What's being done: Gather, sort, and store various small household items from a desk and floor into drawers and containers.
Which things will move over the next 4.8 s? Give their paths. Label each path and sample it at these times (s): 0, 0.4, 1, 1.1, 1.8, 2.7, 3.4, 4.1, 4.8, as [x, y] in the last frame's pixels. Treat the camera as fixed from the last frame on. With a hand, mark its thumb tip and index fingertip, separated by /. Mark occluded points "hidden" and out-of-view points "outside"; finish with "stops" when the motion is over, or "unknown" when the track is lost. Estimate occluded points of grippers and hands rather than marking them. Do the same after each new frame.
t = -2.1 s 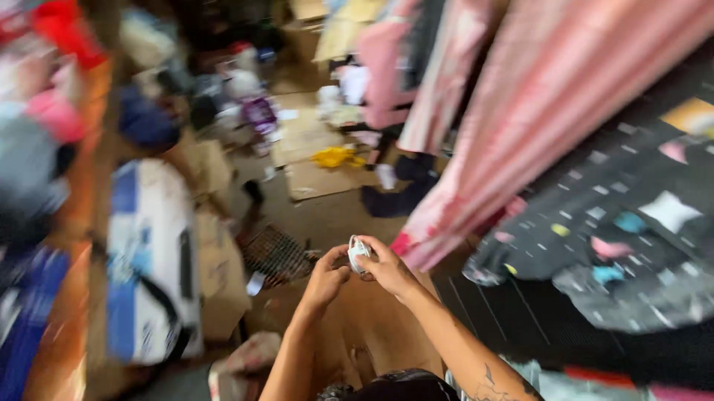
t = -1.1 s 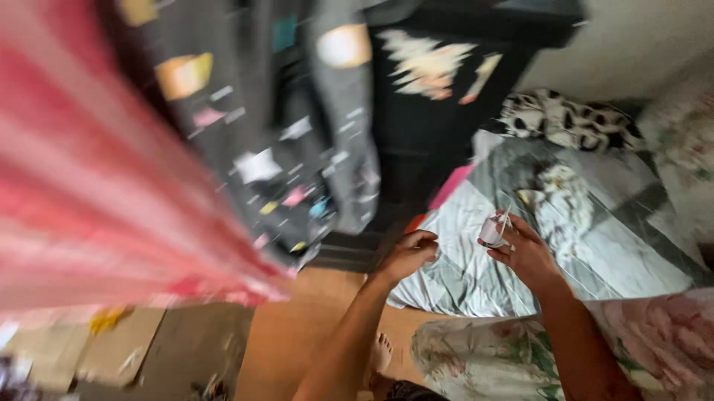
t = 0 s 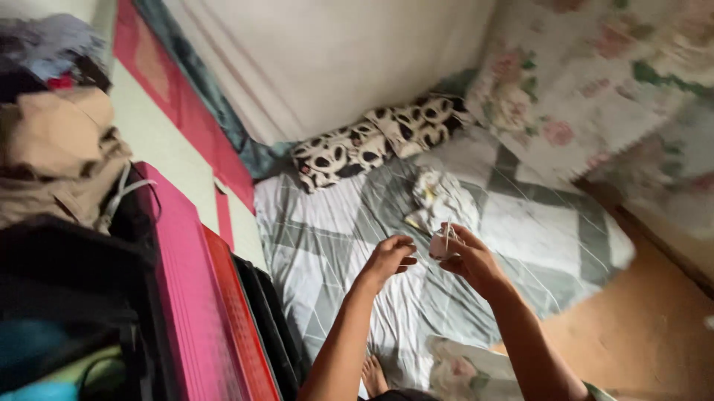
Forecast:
white charger with cable: [442, 244] [448, 227] [395, 182] [358, 191] [293, 216] [291, 225] [286, 224] [276, 246] [293, 231]
red-fronted plastic drawer: [240, 317] [240, 317] [240, 317] [240, 317] [240, 317] [255, 269] [278, 259] [261, 257] [261, 257]
left hand: [408, 245]/[412, 241] [435, 240]/[433, 233] [395, 200]/[390, 199] [362, 203]/[358, 204] [300, 231]/[301, 229] [293, 270]/[284, 276] [322, 265]/[307, 268] [277, 255]/[281, 256] [280, 259]/[282, 259]
right hand: [447, 236]/[442, 224] [451, 219]/[442, 210] [391, 177]/[381, 174] [357, 188]/[349, 187] [289, 214]/[284, 215] [285, 223]/[280, 225] [277, 220]/[277, 223] [280, 249]/[268, 242] [290, 223]/[277, 212]

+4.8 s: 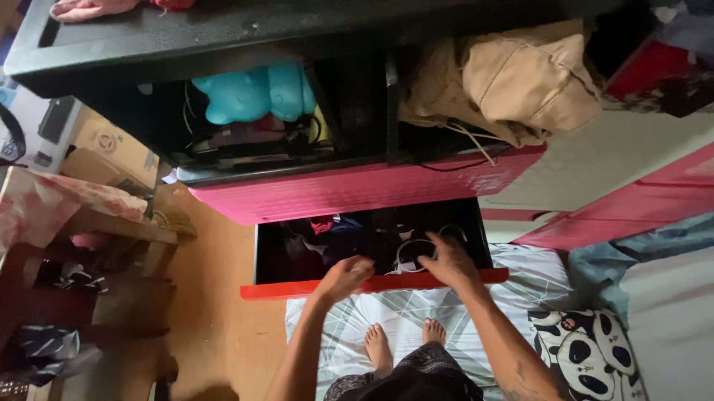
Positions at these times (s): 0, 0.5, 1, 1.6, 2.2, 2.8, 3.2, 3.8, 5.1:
red-fronted plastic drawer: [375, 278] [375, 278] [332, 250] [350, 225] [335, 260] [335, 260] hidden hidden hidden
left hand: [370, 271]/[371, 265] [305, 303]/[323, 308] [300, 273]/[312, 264] [324, 244]/[324, 227] [265, 319]/[270, 305] [187, 376]/[193, 362] [107, 389]/[118, 375] [64, 344]/[77, 334] outside
right hand: [418, 260]/[426, 232] [412, 275]/[415, 276] [402, 223]/[401, 227] [408, 206]/[408, 200] [303, 287]/[298, 285] [199, 358]/[202, 351] [139, 348]/[148, 338] [79, 302]/[90, 295] outside

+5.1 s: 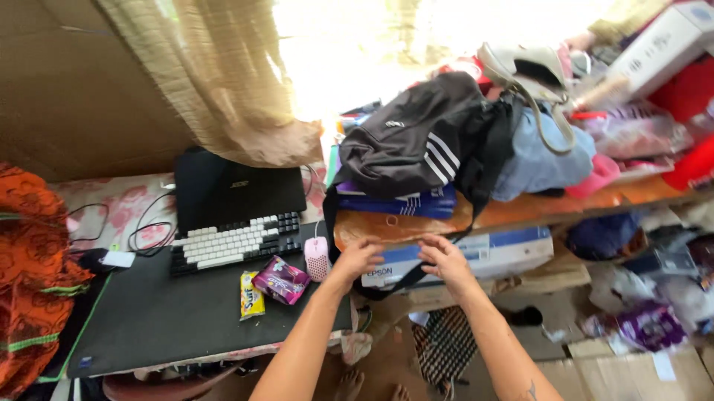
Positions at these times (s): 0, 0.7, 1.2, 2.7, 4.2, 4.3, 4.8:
black bag with white stripes: [411, 136] [408, 131] [401, 133] outside outside outside outside
left hand: [378, 246]/[380, 240] [376, 168]/[374, 151] [354, 130]/[358, 126] [487, 377]/[484, 367] outside outside outside
right hand: [426, 247]/[424, 237] [448, 122]/[485, 113] [454, 114]/[458, 111] outside outside outside outside

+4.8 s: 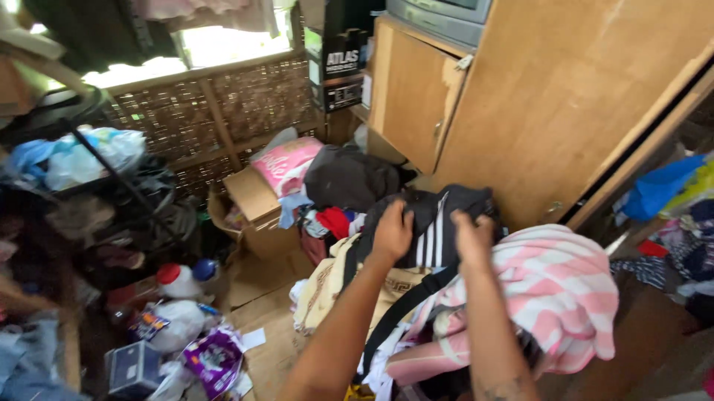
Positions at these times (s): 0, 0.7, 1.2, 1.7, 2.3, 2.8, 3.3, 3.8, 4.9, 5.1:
black bag with white stripes: [433, 228] [427, 234] [451, 257] hidden hidden hidden hidden hidden hidden hidden
left hand: [410, 214]/[404, 207] [395, 264]/[389, 232] [333, 319]/[329, 297] outside outside outside outside outside outside outside
right hand: [457, 213]/[475, 215] [435, 238]/[479, 224] [372, 297]/[381, 264] outside outside outside outside outside outside outside

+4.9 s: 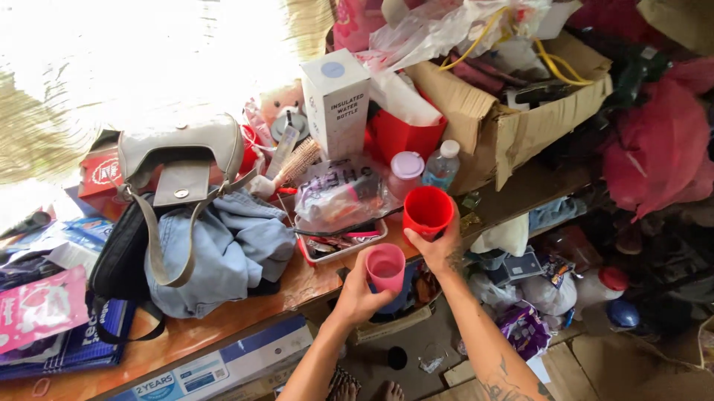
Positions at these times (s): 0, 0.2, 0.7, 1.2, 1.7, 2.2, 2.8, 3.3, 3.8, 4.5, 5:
pink plastic cup: [385, 268] [383, 250] [418, 224] [429, 234] [456, 258] [487, 290] [500, 305] [503, 300] [457, 288] [464, 282] [464, 282]
red Coca-Cola cup: [428, 213] [427, 229] [429, 250] [432, 252] [451, 278] [476, 305] [492, 319] [495, 308] [452, 294] [458, 286] [458, 286]
left hand: [395, 289]/[381, 247] [395, 276]/[380, 230] [429, 251]/[408, 196] [438, 261]/[425, 208] [452, 278]/[448, 227] [472, 328]/[485, 269] [474, 339]/[488, 283] [455, 322]/[453, 292] [437, 308]/[431, 291] [423, 311]/[418, 294] [413, 341]/[410, 325]
right hand: [407, 231]/[446, 196] [406, 250]/[442, 210] [407, 267]/[442, 226] [408, 269]/[447, 231] [424, 288]/[475, 254] [451, 314]/[506, 285] [470, 345]/[515, 292] [473, 322]/[500, 296] [438, 303]/[459, 285] [438, 311]/[459, 290] [460, 334]/[478, 303]

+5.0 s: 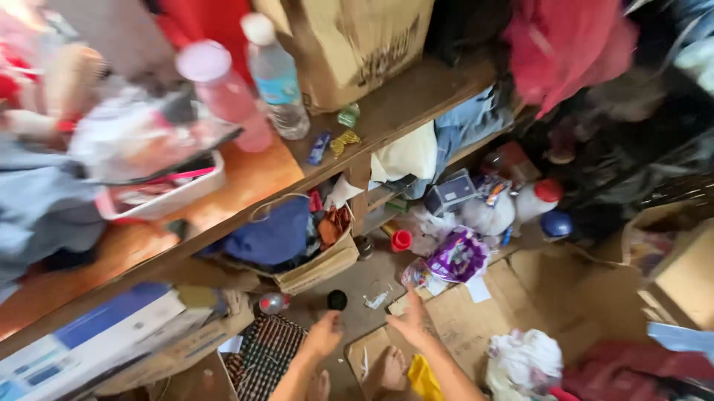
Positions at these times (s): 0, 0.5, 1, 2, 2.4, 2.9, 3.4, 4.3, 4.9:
black cup: [336, 300] [336, 300] [336, 300] [336, 300] [358, 317] [391, 281] [393, 277] [382, 297] [382, 297]
clear bottle with red cap: [273, 303] [273, 303] [273, 303] [273, 303] [273, 303] [273, 303] [273, 303] [314, 339] [347, 369]
left hand: [339, 331]/[338, 312] [298, 361]/[300, 333] [290, 369]/[290, 341] [346, 320]/[344, 301] [357, 320]/[354, 306] [389, 294]/[386, 276] [350, 323]/[344, 306] [287, 344]/[271, 326] [350, 381]/[349, 364]
right hand: [388, 318]/[409, 281] [368, 345]/[392, 307] [369, 364]/[392, 323] [360, 331]/[364, 294] [361, 327]/[362, 300] [398, 286]/[415, 260] [400, 279]/[421, 261] [298, 312]/[299, 303] [360, 364]/[358, 357]

